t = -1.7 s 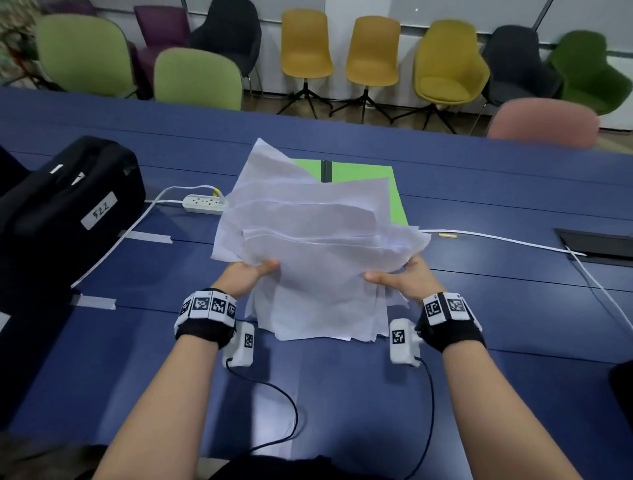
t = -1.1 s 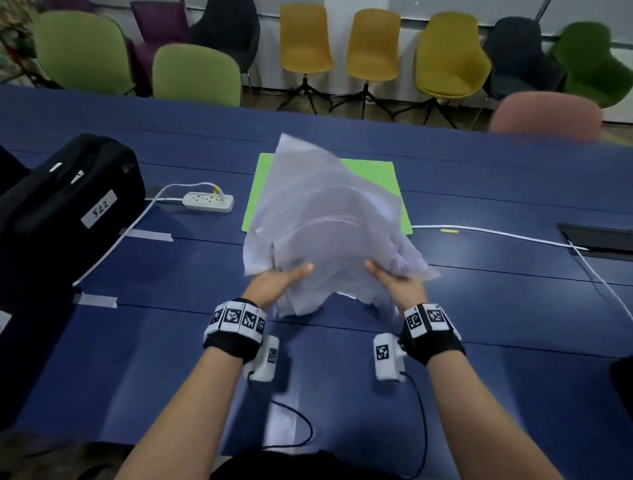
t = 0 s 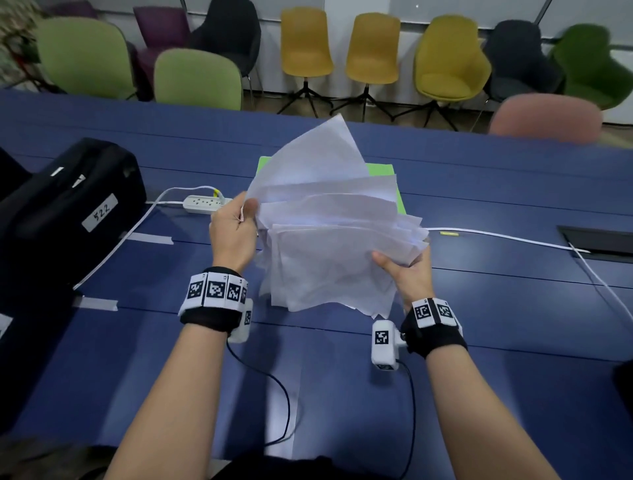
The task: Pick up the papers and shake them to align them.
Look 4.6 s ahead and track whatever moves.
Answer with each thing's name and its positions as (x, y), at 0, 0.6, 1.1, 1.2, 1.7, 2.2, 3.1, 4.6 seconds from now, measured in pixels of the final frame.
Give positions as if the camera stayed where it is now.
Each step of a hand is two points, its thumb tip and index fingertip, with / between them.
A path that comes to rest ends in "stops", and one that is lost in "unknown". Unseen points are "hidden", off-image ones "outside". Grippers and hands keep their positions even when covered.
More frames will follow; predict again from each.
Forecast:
stack of white papers: (334, 226) (346, 242) (365, 176) (360, 201) (343, 204) (336, 245) (343, 300) (311, 367)
left hand: (251, 195)/(262, 209) (294, 285)/(280, 233) (309, 236)/(306, 232) (312, 253)/(309, 240) (314, 228)/(309, 219) (260, 174)/(276, 187) (300, 271)/(297, 256) (249, 355)/(234, 357)
right hand: (371, 257)/(394, 235) (394, 249)/(401, 243) (400, 225)/(409, 216) (384, 246)/(395, 230) (372, 238)/(378, 230) (366, 267)/(374, 251) (362, 260)/(376, 259) (393, 356)/(388, 367)

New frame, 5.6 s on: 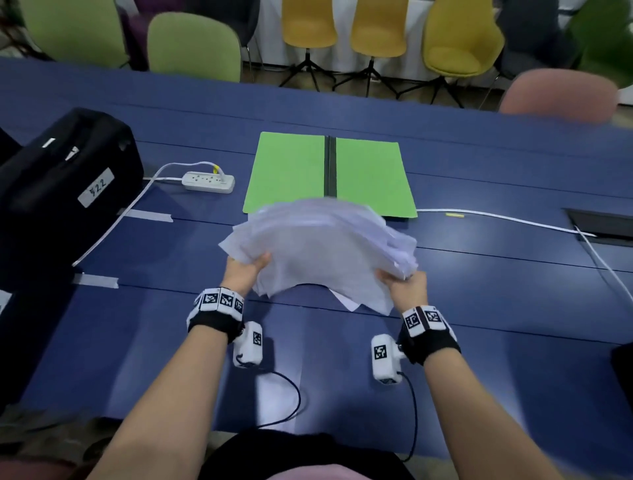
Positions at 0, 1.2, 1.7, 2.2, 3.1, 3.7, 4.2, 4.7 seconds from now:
stack of white papers: (321, 249) (342, 247) (340, 235) (340, 261) (312, 306) (320, 312) (340, 333) (344, 295)
left hand: (271, 256)/(261, 244) (296, 256)/(286, 244) (285, 235)/(282, 223) (283, 249)/(280, 237) (256, 293)/(245, 302) (268, 324)/(266, 330) (276, 339)/(278, 332) (309, 300)/(304, 290)
right hand: (377, 273)/(380, 266) (383, 261)/(394, 245) (389, 250)/(398, 240) (387, 295)/(393, 283) (382, 333)/(390, 335) (361, 313)/(381, 312) (376, 331)/(387, 318) (379, 297)/(380, 288)

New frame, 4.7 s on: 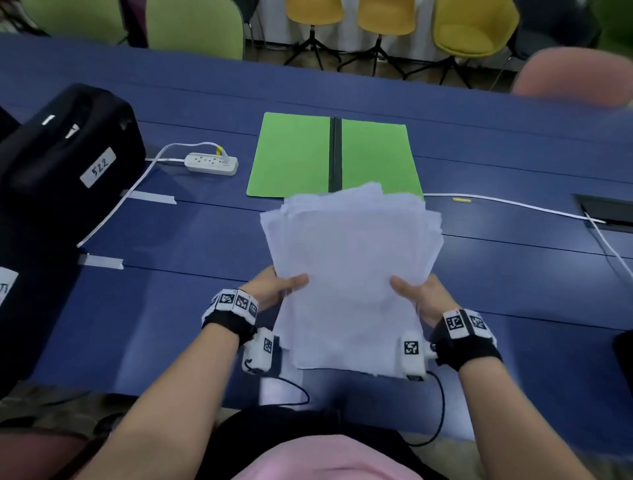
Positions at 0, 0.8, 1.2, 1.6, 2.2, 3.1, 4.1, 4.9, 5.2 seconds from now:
stack of white papers: (349, 277) (363, 218) (362, 220) (365, 219) (369, 225) (368, 223) (364, 221) (352, 233) (353, 243)
left hand: (314, 281)/(310, 273) (342, 208)/(328, 188) (324, 170)/(308, 165) (324, 160)/(320, 174) (324, 168)/(318, 181) (340, 165)/(328, 176) (332, 165)/(330, 184) (302, 169)/(308, 181) (357, 195)/(345, 179)
right hand: (385, 279)/(386, 271) (393, 228)/(406, 210) (403, 214)/(409, 204) (411, 206)/(416, 203) (433, 188)/(434, 192) (422, 184)/(433, 183) (398, 211)/(417, 185) (392, 219)/(394, 214) (377, 199)/(378, 208)

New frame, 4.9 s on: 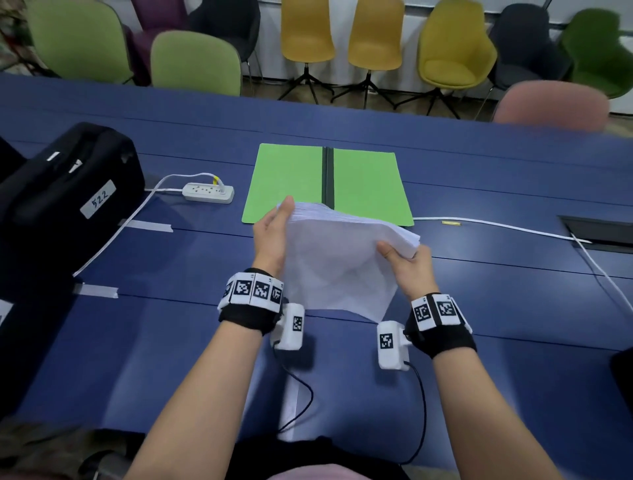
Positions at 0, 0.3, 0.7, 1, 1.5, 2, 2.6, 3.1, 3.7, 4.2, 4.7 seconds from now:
stack of white papers: (341, 259) (341, 270) (347, 285) (341, 268) (332, 270) (336, 267) (333, 267) (334, 269) (342, 276) (334, 249) (343, 273)
left hand: (292, 200)/(298, 211) (343, 224)/(332, 209) (318, 235)/(302, 250) (283, 227)/(285, 242) (280, 237)/(279, 242) (287, 231)/(276, 239) (286, 231)/(281, 241) (288, 233)/(276, 242) (256, 224)/(262, 258) (257, 204)/(263, 228) (283, 211)/(268, 216)
right hand: (379, 245)/(381, 240) (362, 227)/(364, 235) (390, 272)/(398, 279) (408, 286)/(408, 279) (385, 260)/(391, 255) (398, 241)/(399, 250) (400, 248)/(402, 252) (403, 252)/(414, 257) (392, 281)/(401, 258) (387, 252)/(398, 250) (387, 263)/(383, 257)

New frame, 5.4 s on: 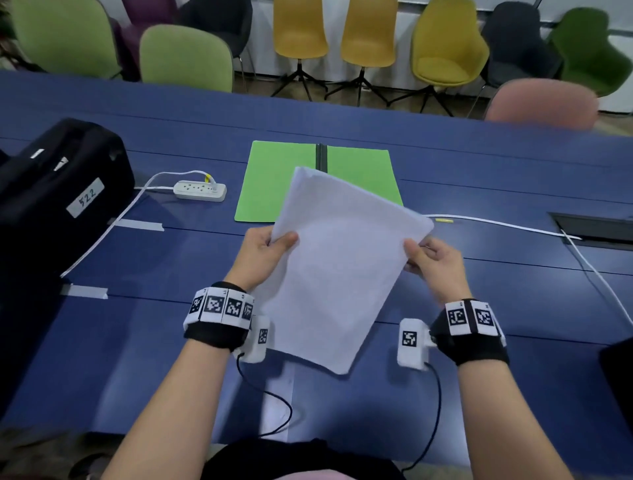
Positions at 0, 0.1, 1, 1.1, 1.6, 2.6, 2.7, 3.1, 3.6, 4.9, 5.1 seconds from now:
stack of white papers: (336, 265) (341, 262) (335, 255) (338, 258) (345, 254) (332, 247) (332, 245) (328, 269) (339, 267) (335, 257) (343, 247)
left hand: (294, 234)/(293, 247) (293, 231)/(297, 240) (305, 201)/(298, 212) (311, 202)/(304, 213) (294, 225)/(294, 216) (251, 220)/(245, 223) (250, 218)/(251, 219) (271, 231)/(264, 252) (318, 231)/(313, 229) (316, 214)/(312, 219) (323, 211)/(321, 210)
right hand: (399, 243)/(401, 247) (376, 252)/(378, 247) (366, 231)/(364, 225) (371, 236)/(369, 233) (387, 232)/(383, 236) (402, 221)/(394, 224) (397, 227)/(390, 231) (379, 259)/(375, 253) (360, 254)/(362, 250) (368, 238)/(368, 231) (377, 225)/(377, 219)

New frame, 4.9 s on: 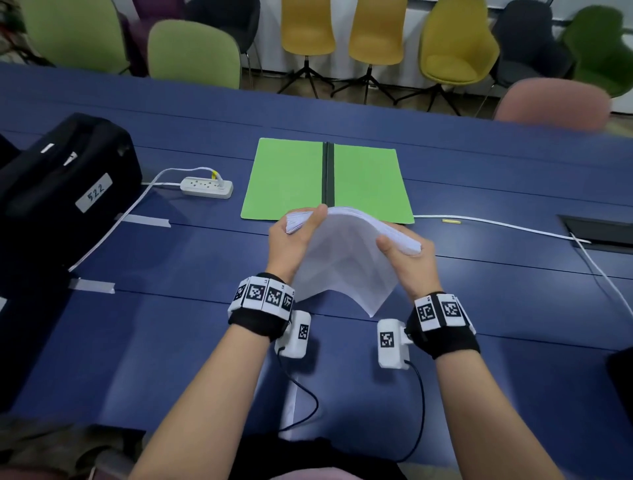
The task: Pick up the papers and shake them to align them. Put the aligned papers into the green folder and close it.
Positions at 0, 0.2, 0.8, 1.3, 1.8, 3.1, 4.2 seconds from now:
stack of white papers: (344, 253) (353, 244) (346, 254) (347, 255) (346, 256) (341, 275) (281, 294)
left hand: (325, 209)/(321, 215) (333, 207)/(331, 205) (319, 203)/(301, 228) (328, 240)/(326, 227) (325, 229)/(307, 225) (312, 288)/(312, 280) (248, 295)/(246, 295)
right hand: (378, 235)/(378, 227) (387, 222)/(387, 216) (373, 238)/(378, 223) (369, 255)/(377, 237) (373, 250)/(382, 244) (357, 271)/(361, 268) (352, 237)/(346, 212)

